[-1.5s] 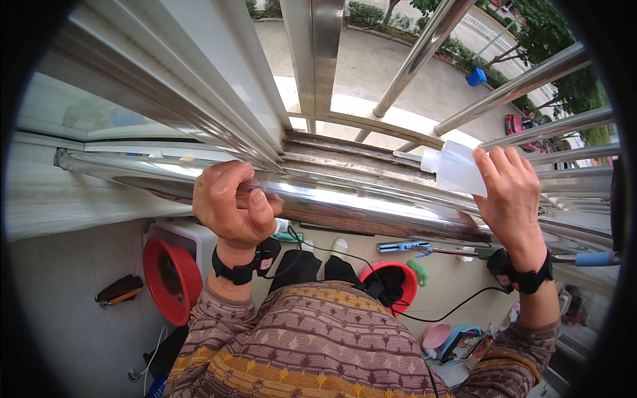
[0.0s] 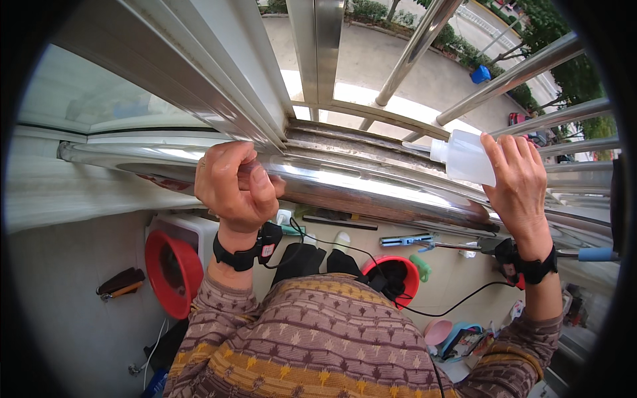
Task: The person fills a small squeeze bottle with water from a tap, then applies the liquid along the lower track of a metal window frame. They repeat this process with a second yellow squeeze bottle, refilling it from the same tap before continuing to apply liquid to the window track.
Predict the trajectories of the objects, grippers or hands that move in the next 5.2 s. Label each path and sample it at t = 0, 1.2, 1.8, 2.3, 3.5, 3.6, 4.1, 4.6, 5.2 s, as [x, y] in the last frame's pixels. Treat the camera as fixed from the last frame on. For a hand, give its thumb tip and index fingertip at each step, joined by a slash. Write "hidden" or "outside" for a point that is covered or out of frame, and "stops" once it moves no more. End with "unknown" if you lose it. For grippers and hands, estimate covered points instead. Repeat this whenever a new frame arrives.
translucent white squeeze bottle: [469, 158] [475, 146] [469, 143] [468, 146] [493, 165] [492, 168] [499, 159] [503, 120] [495, 120]
left hand: [258, 166]/[248, 146] [266, 143]/[258, 129] [253, 131]/[248, 116] [257, 127]/[252, 117] [245, 180]/[234, 153] [247, 188]/[232, 158] [255, 171]/[250, 147] [293, 114]/[286, 112] [281, 111]/[269, 114]
right hand: [498, 174]/[488, 137] [498, 162]/[489, 123] [489, 156]/[485, 117] [486, 165]/[488, 131] [500, 178]/[523, 148] [497, 183]/[522, 151] [500, 178]/[525, 147] [501, 142]/[520, 112] [490, 143]/[515, 111]

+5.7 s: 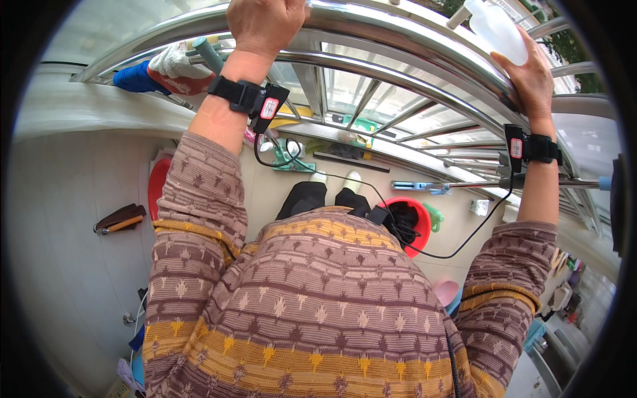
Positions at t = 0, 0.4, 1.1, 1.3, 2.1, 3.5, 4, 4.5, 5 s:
translucent white squeeze bottle: [497, 32] [495, 33] [489, 37] [484, 43] [482, 45] [486, 43] [486, 47] [490, 53] [482, 58]
left hand: outside outside outside outside outside outside outside/[294, 2] [286, 6]/[281, 5] [284, 2]/[280, 12]
right hand: [496, 50]/[514, 25] [494, 51]/[512, 24] [494, 58]/[504, 23] [496, 66]/[495, 23] [498, 70]/[498, 27] [498, 65]/[498, 25] [495, 72]/[503, 32] [503, 77]/[510, 37] [507, 80]/[496, 37]

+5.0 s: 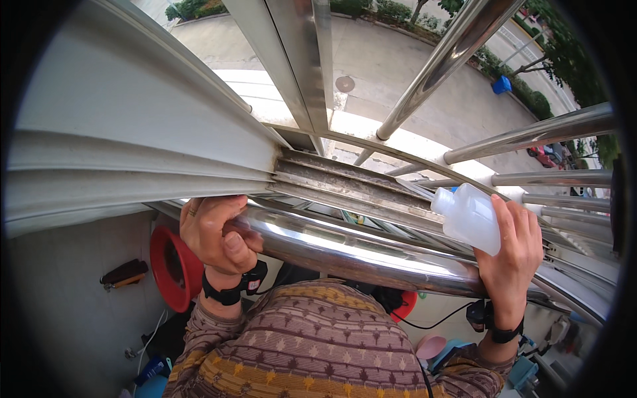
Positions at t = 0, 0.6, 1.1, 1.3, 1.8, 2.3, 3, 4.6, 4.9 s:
translucent white squeeze bottle: [471, 217] [467, 211] [470, 212] [472, 214] [477, 216] [467, 206] [485, 179] [467, 200] [473, 208]
left hand: [234, 233]/[239, 205] [236, 231]/[238, 199] [238, 230]/[239, 197] [235, 231]/[238, 200] [237, 228]/[239, 196] [243, 219]/[242, 193] [262, 190]/[249, 192] [256, 203]/[248, 195] [251, 218]/[246, 198]
right hand: [493, 238]/[497, 195] [492, 235]/[490, 192] [497, 236]/[494, 194] [500, 235]/[496, 196] [503, 238]/[500, 200] [487, 227]/[489, 193] [498, 201]/[501, 159] [479, 222]/[487, 184] [486, 229]/[493, 192]

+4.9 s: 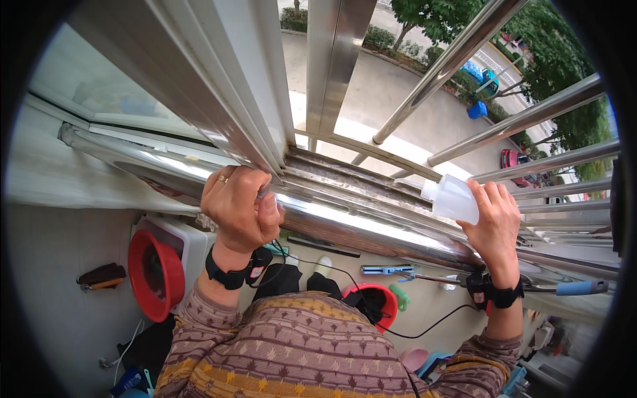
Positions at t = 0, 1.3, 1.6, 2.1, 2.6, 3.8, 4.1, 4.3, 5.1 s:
translucent white squeeze bottle: [455, 200] [398, 181] [421, 193] [436, 199] [455, 209] [483, 223] [492, 219] [495, 233] [510, 287]
right hand: [467, 219]/[472, 183] [428, 201]/[417, 159] [450, 212]/[441, 175] [463, 219]/[455, 183] [476, 225]/[476, 187] [509, 241]/[502, 209] [512, 242]/[512, 201] [502, 264]/[520, 217] [490, 304]/[527, 286]

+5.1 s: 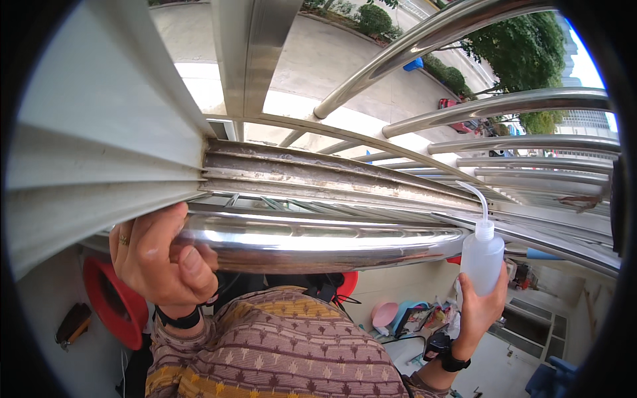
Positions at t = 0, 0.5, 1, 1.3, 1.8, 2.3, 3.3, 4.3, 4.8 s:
translucent white squeeze bottle: [482, 259] [469, 271] [465, 270] [466, 261] [439, 342] outside outside [423, 379] [443, 364]
left hand: [190, 243]/[176, 206] [154, 259]/[143, 223] [146, 254]/[138, 220] [167, 220]/[166, 200] [183, 189]/[179, 173] [142, 127]/[140, 105] [415, 327]/[430, 325] [425, 382]/[438, 379] [449, 365]/[455, 368]
right hand: [463, 277]/[499, 258] [442, 286]/[491, 265] [441, 284]/[487, 264] [438, 271]/[479, 259] [423, 356]/[461, 322] outside outside [412, 375]/[423, 371] [432, 359]/[440, 358]

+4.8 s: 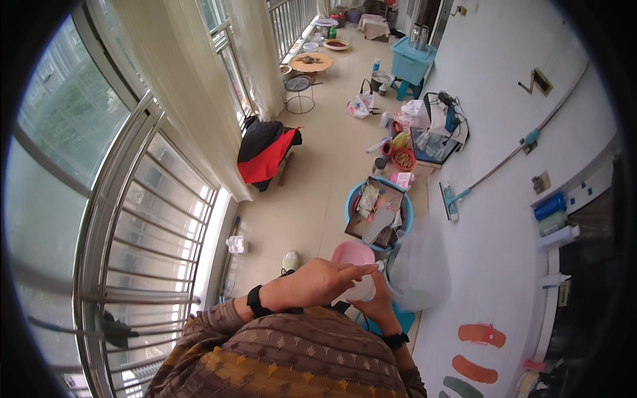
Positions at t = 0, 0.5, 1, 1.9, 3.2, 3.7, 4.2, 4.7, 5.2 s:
translucent white squeeze bottle: [360, 288] [325, 170] [304, 82] [328, 72] [349, 124] [356, 126] [371, 132] stops
yellow squeeze bottle: [400, 140] [400, 140] [400, 140] [400, 140] [400, 149] [397, 129] [389, 121] [409, 97] [430, 30]
left hand: [349, 290]/[372, 268] [313, 162]/[328, 140] [292, 91]/[302, 74] [317, 86]/[322, 77] [340, 132]/[338, 128] [350, 136]/[350, 131] [365, 140]/[365, 136] [353, 107]/[352, 103] [392, 74]/[399, 73]
right hand: [347, 298]/[362, 269] [324, 199]/[341, 173] [300, 121]/[302, 101] [412, 133]/[409, 136] [396, 157]/[396, 162] [394, 144]/[396, 148] [387, 139]/[388, 142] [404, 114]/[406, 116] [410, 33]/[421, 38]

